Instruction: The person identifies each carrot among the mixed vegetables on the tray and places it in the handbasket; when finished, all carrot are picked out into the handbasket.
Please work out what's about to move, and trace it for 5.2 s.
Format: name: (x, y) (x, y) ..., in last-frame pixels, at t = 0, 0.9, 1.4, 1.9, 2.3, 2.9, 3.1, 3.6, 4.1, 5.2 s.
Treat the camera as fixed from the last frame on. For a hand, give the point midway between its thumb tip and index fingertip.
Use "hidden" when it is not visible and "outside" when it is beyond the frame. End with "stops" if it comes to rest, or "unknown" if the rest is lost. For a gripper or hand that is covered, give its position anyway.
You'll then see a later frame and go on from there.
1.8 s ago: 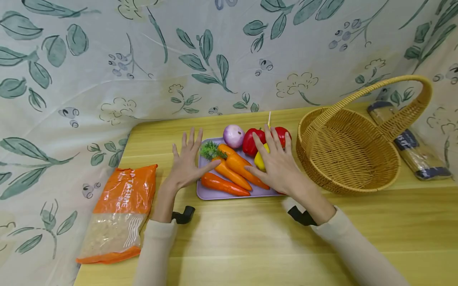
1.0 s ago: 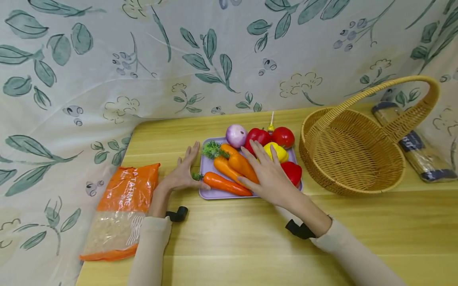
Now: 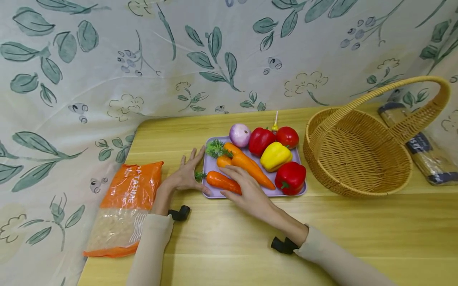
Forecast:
dark orange carrot: (227, 184) (227, 183) (226, 183) (225, 184) (225, 182) (243, 179) (262, 177) (344, 175) (386, 157) (336, 158)
right hand: (223, 181) (223, 182) (222, 182) (223, 183) (223, 182) (243, 178) (263, 177) (350, 170) (388, 145) (338, 144)

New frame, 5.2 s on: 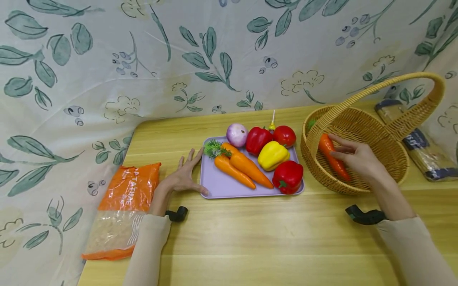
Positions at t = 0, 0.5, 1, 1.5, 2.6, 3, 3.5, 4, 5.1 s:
right hand: (334, 142) (329, 147) (330, 149) (331, 149) (294, 177) (256, 158) (246, 159) (245, 160) (241, 165)

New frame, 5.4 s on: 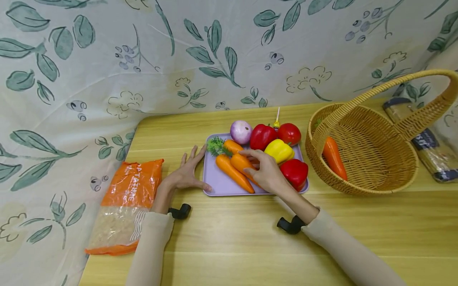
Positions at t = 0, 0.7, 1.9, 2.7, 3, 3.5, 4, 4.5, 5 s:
orange carrot: (248, 169) (256, 168) (382, 189) (364, 150) (361, 154) (353, 161) (350, 160) stops
right hand: (244, 163) (252, 158) (378, 169) (364, 131) (360, 135) (349, 142) (349, 142) (351, 142) (361, 140)

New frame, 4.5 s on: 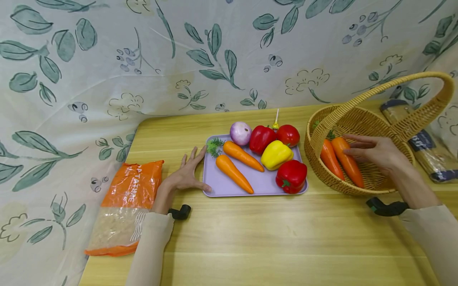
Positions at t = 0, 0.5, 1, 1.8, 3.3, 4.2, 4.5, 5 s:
orange carrot: (233, 172) (233, 172) (233, 172) (233, 172) (231, 170) (230, 170) (232, 172) (248, 181)
right hand: (349, 143) (359, 141) (316, 175) (243, 175) (230, 168) (231, 168) (233, 170) (247, 177)

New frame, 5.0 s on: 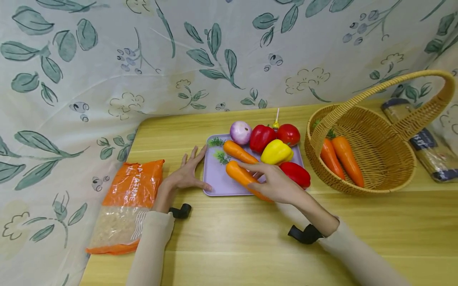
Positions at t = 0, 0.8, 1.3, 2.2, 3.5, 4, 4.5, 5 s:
orange carrot: (248, 180) (324, 188) (382, 189) (380, 155) (360, 156) stops
right hand: (247, 176) (326, 180) (385, 177) (389, 144) (365, 146) (362, 145) (367, 142) (358, 160)

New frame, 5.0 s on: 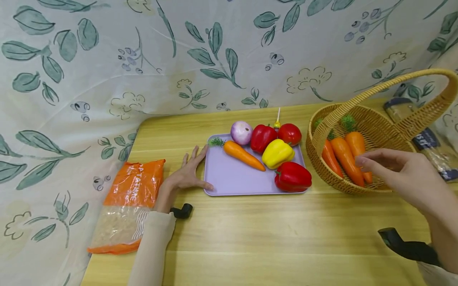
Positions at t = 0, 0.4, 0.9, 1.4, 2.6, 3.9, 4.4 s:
orange carrot: (243, 155) (243, 155) (243, 155) (239, 153) (237, 153) (237, 157) (248, 164)
right hand: (360, 159) (292, 173) (239, 161) (235, 158) (236, 155) (237, 155) (246, 159)

